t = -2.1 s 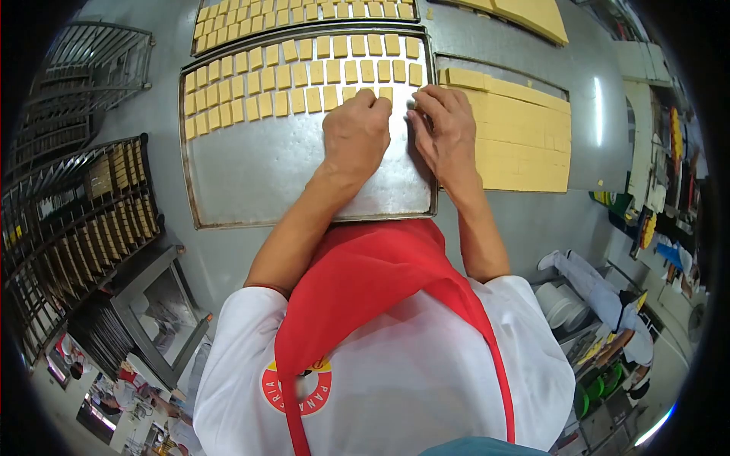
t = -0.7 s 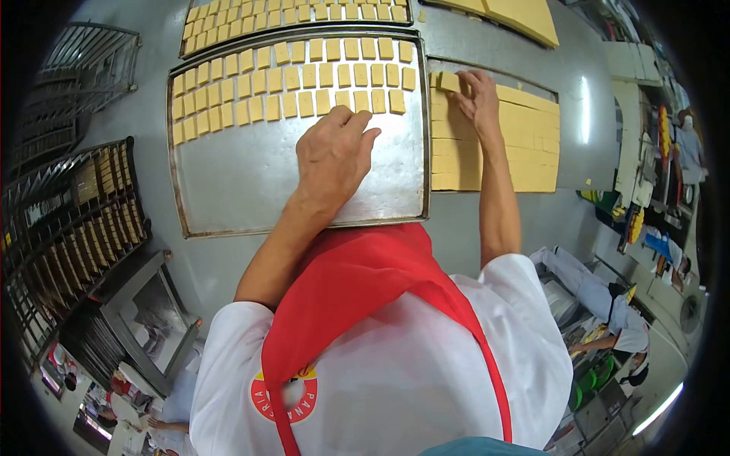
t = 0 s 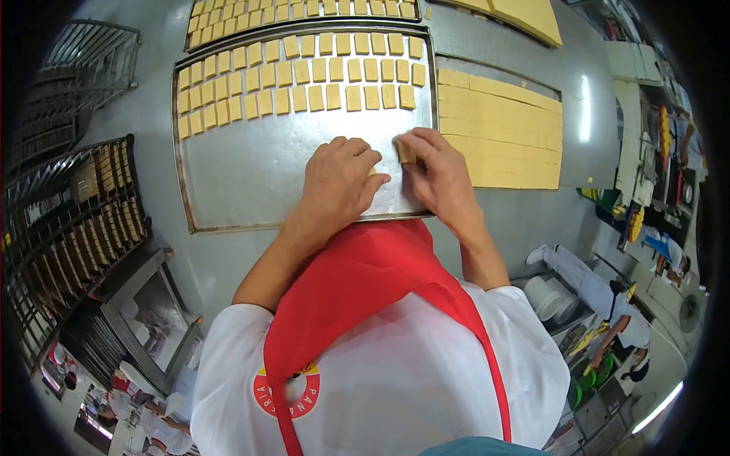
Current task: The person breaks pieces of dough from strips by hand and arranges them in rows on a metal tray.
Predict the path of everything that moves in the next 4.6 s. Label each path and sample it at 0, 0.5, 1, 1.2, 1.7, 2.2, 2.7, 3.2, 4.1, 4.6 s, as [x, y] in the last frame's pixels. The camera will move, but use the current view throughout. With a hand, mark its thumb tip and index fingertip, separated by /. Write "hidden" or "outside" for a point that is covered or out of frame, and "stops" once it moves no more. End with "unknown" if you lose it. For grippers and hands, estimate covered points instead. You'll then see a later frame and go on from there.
thick yellow dough strip: [374, 171] [371, 176] [367, 183] [364, 186] [364, 186] [364, 186] [364, 186] [306, 213] [205, 192] [211, 211]
small yellow dough piece: hidden hidden hidden hidden [409, 134] [435, 105] [421, 100] stops
small yellow dough piece: hidden hidden hidden hidden [397, 126] [380, 124] [318, 131] [193, 161] [176, 159] [174, 161]
left hand: [384, 175]/[378, 152] [400, 151]/[390, 132] [399, 153]/[383, 135] [396, 148]/[391, 137] [386, 141]/[387, 133] [376, 136]/[377, 127] [316, 142]/[314, 130] [194, 173]/[193, 166] [224, 194]/[213, 173] [184, 172]/[175, 163]
right hand: [412, 166]/[405, 138] [408, 146]/[409, 117] [409, 138]/[407, 128] [414, 136]/[410, 127] [396, 148]/[405, 123] [432, 118]/[434, 103] [431, 128]/[423, 103] [361, 201]/[335, 176] [241, 187]/[226, 164] [253, 190]/[247, 161]

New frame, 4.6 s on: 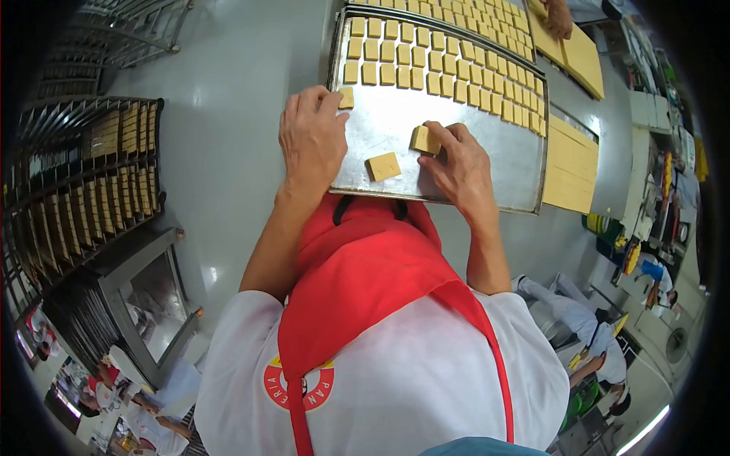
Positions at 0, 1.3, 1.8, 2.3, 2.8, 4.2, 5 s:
small yellow dough piece: hidden hidden [386, 113] [371, 99] stops
small yellow dough piece: [425, 140] [405, 116] [396, 117] [404, 110] [388, 103] stops
left hand: [347, 116]/[343, 101] [399, 120]/[392, 117] [388, 117]/[387, 113] [366, 111]/[365, 102] [366, 114]/[368, 106] [414, 139]/[422, 99] [402, 120]/[403, 110]
right hand: [424, 159]/[430, 129] [401, 130]/[403, 104] [400, 127]/[397, 102] [406, 117]/[411, 97] [397, 114]/[392, 103] [409, 125]/[406, 127] [426, 122]/[427, 114]

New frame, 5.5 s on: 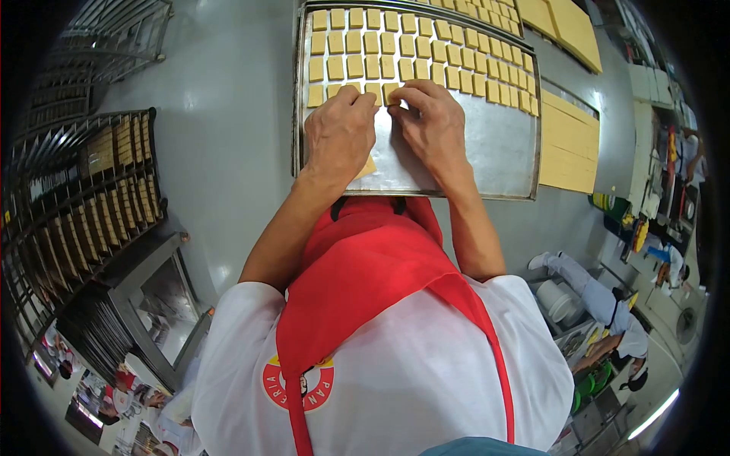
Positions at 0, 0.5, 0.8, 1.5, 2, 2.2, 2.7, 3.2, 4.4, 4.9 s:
thick yellow dough strip: [366, 168] [368, 147] [385, 134] hidden hidden hidden hidden hidden hidden hidden
small yellow dough piece: hidden hidden hidden [422, 127] [410, 107] [407, 99] stops
small yellow dough piece: hidden hidden [410, 134] [431, 131] [433, 116] [428, 103] [425, 98] stops
small yellow dough piece: hidden hidden hidden hidden hidden hidden hidden [447, 126] [459, 106] [457, 104]
left hand: [375, 111]/[372, 101] [354, 124]/[346, 106] [396, 121]/[394, 103] [431, 128]/[423, 128] [412, 125]/[413, 116] [409, 114]/[409, 107] [413, 116]/[417, 98] [463, 142]/[467, 102] [458, 128]/[460, 113] [514, 172]/[518, 159]
right hand: [396, 107]/[397, 97] [377, 166]/[369, 136] [411, 151]/[409, 114] [432, 139]/[435, 113] [438, 127]/[441, 108] [433, 115]/[438, 99] [435, 112]/[441, 97] [457, 130]/[454, 125] [470, 128]/[477, 116] [583, 159]/[588, 153]

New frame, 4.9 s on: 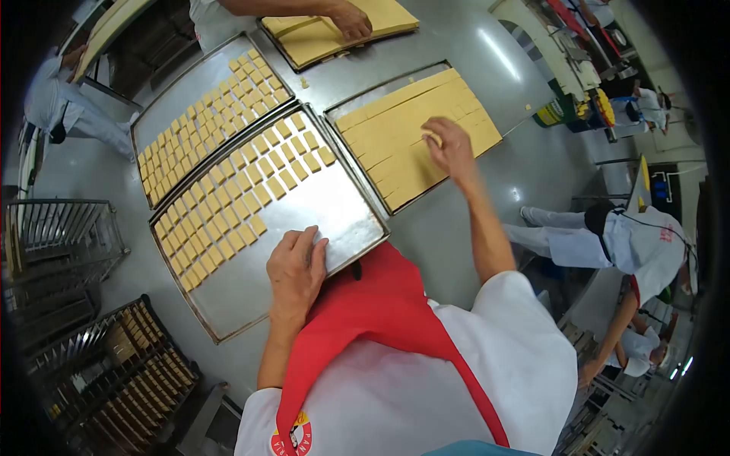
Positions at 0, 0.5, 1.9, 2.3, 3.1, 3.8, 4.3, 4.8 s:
thick yellow dough strip: hidden [443, 80] [296, 255] [268, 276] [264, 284] stops
small yellow dough piece: hidden hidden [313, 240] [314, 236] [301, 234] [294, 219] [279, 211] [277, 210]
left hand: [322, 244]/[316, 231] [372, 211]/[365, 200] [295, 257]/[285, 243] [267, 277]/[250, 263] [295, 241]/[293, 238] [279, 237]/[275, 234] [274, 233]/[269, 227] [307, 235]/[291, 208]
right hand: [427, 137]/[426, 127] [444, 85]/[434, 72] [307, 248]/[295, 232] [318, 253]/[311, 227] [303, 247]/[291, 227] [300, 228]/[292, 218] [287, 221]/[278, 212] [298, 225]/[296, 226]

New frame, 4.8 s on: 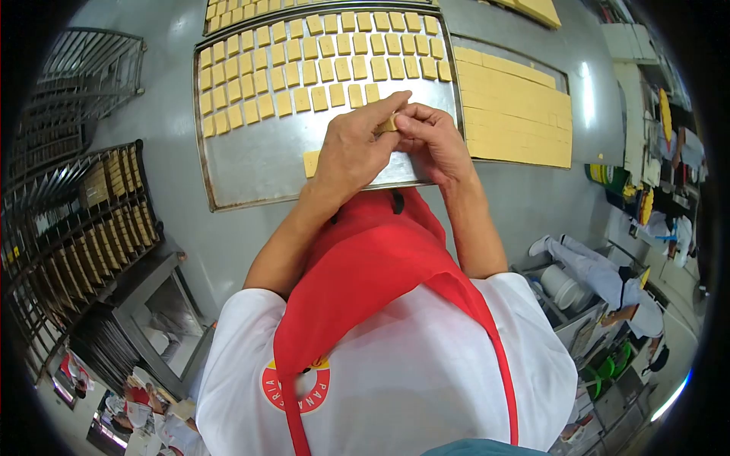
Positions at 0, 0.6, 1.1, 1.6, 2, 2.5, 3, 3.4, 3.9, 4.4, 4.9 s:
thick yellow dough strip: [311, 163] [311, 163] [311, 163] [311, 163] [311, 163] [311, 163] [316, 162] [348, 136] hidden hidden hidden
small yellow dough piece: [389, 123] [405, 100] [407, 116] [411, 106] [411, 98] [407, 95] stops
small yellow dough piece: hidden hidden hidden hidden hidden hidden hidden [374, 138] [432, 126] [441, 104] [436, 96]
left hand: [403, 134]/[402, 97] [404, 114]/[394, 98] [401, 118]/[398, 114] [401, 111]/[395, 107] [390, 115]/[392, 108] [391, 114]/[390, 106] [270, 127]/[265, 117] [352, 133]/[350, 110] [428, 140]/[422, 121] [427, 114]/[424, 109] [427, 107]/[421, 106]
right hand: [398, 118]/[390, 118] [416, 103]/[412, 96] [417, 120]/[419, 112] [410, 114]/[410, 104] [419, 113]/[416, 100] [414, 108]/[413, 92] [322, 182]/[310, 149] [367, 158]/[366, 127] [438, 122]/[424, 111] [443, 119]/[446, 97] [445, 110]/[443, 90]

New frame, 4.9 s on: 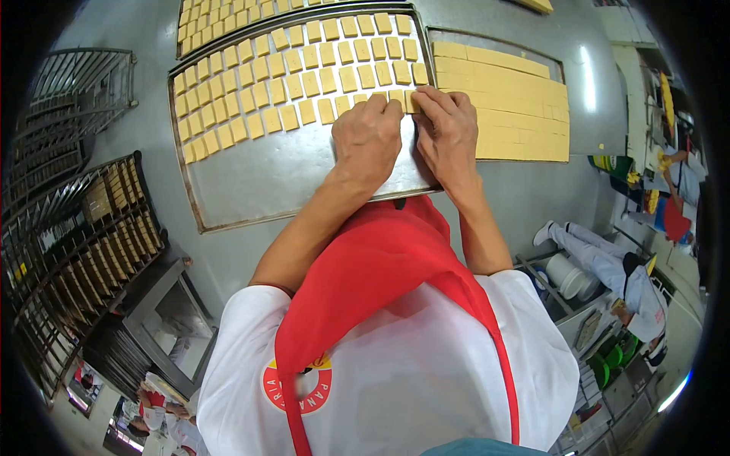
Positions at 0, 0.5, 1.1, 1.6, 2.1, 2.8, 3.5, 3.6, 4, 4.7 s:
small yellow dough piece: hidden hidden [412, 136] [425, 127] [432, 129] [426, 101] stops
small yellow dough piece: hidden hidden hidden [411, 125] [369, 128] [194, 173] stops
left hand: [401, 116]/[394, 115] [387, 120]/[379, 113] [418, 153]/[408, 108] [408, 140]/[404, 127] [359, 145]/[357, 130] [192, 188]/[188, 178] [200, 189]/[193, 176] [217, 177]/[209, 163] [325, 149]/[320, 135] [349, 143]/[343, 129]
right hand: [421, 117]/[417, 96] [424, 116]/[420, 96] [419, 141]/[416, 130] [418, 137]/[422, 121] [437, 140]/[436, 130] [432, 125]/[423, 106] [495, 113]/[495, 99] [527, 103]/[528, 93] [556, 92]/[557, 80] [551, 90]/[553, 83]

